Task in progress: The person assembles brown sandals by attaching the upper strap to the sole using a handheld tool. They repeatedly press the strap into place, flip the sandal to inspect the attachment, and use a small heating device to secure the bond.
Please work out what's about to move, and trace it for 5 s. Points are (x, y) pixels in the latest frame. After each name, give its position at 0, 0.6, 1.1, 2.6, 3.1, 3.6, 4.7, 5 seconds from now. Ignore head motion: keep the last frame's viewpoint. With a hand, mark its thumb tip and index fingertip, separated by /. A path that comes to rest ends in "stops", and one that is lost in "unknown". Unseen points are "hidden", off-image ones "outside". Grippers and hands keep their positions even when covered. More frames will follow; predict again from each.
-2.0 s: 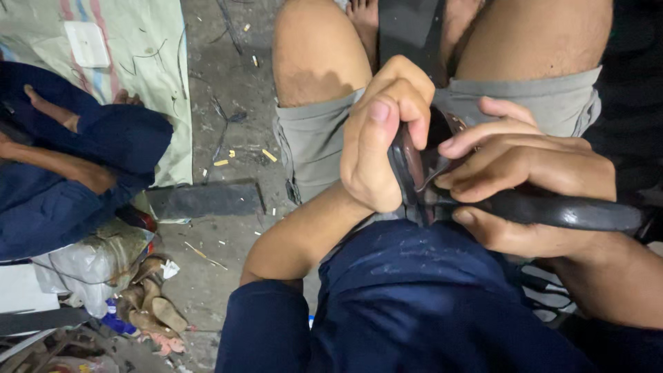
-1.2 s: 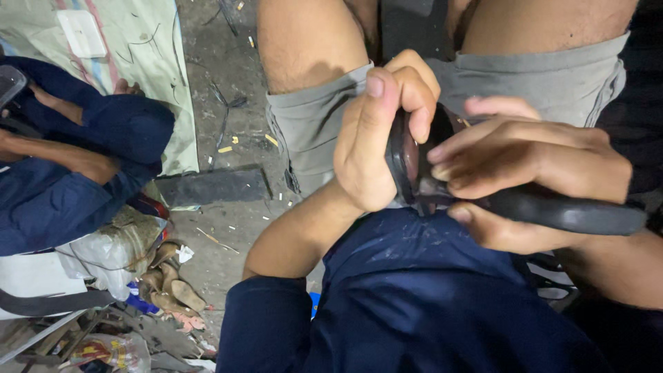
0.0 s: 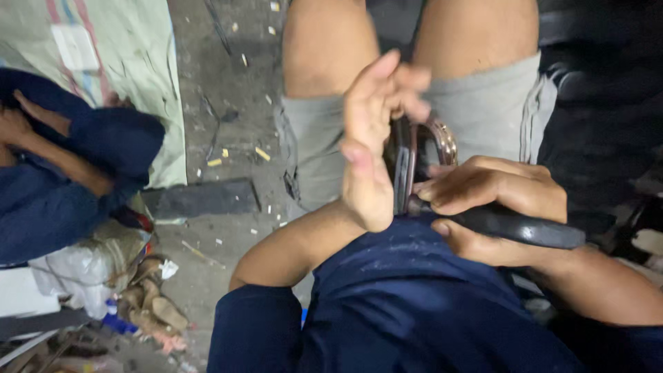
brown sandal with gold buckle: (412, 161) (427, 166) (403, 167) (351, 129) (347, 128) (351, 145) (357, 147) (360, 147)
black-handled hammer: (492, 221) (502, 218) (464, 237) (469, 229) (446, 218) (455, 228) (445, 206) (438, 218)
left hand: (353, 174)/(395, 73) (413, 181)/(391, 124) (380, 155)/(413, 150) (337, 118)/(306, 83) (343, 134)/(300, 95) (355, 164)/(335, 116) (327, 126)/(355, 109) (335, 126)/(360, 109)
right hand: (435, 222)/(448, 209) (450, 214)/(459, 200) (419, 236)/(426, 223) (406, 214)/(413, 199) (386, 207)/(392, 198) (395, 216)/(403, 204) (391, 192)/(397, 184) (381, 184)/(381, 187)

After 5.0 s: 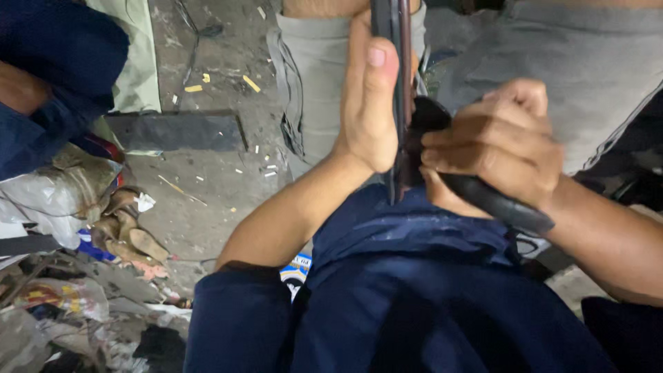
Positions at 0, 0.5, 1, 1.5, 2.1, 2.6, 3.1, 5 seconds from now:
brown sandal with gold buckle: (402, 93) (392, 101) (413, 93) (538, 175) (546, 116) outside outside hidden
black-handled hammer: (482, 194) (523, 205) (520, 215) (566, 159) (627, 86) stops
left hand: (375, 60)/(406, 32) (350, 56)/(381, 22) (407, 75)/(394, 11) (565, 86)/(585, 125) (549, 119)/outside outside outside outside
right hand: (424, 150)/(426, 155) (453, 186)/(467, 175) (452, 199)/(466, 188) (648, 131)/outside outside/(648, 100) outside outside outside

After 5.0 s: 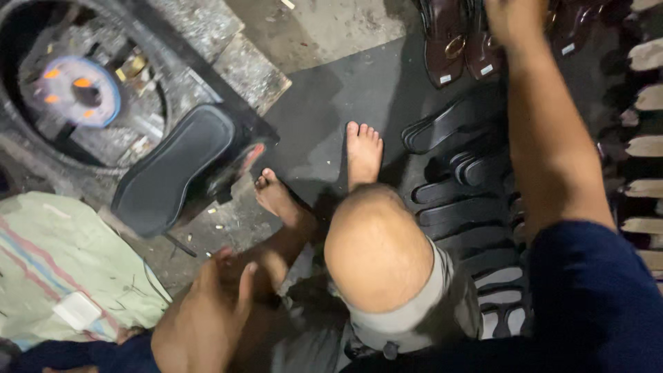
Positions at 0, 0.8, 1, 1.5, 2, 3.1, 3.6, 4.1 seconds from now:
black sandal sole: (174, 168) (174, 168) (174, 168) (119, 82) (85, 146) (67, 92) outside (153, 31)
left hand: (249, 267)/(225, 253) (245, 228)/(210, 198) (156, 149)/(80, 116) (159, 129)/(36, 57) (75, 153)/(22, 146) (109, 130)/(25, 122) (72, 114)/outside (120, 167)/(103, 120)
right hand: (476, 9)/outside (216, 228)/(208, 215) (86, 112)/(37, 80) (186, 61)/outside (154, 128)/(148, 86) (164, 55)/outside (127, 31)/outside (567, 108)/(574, 99)

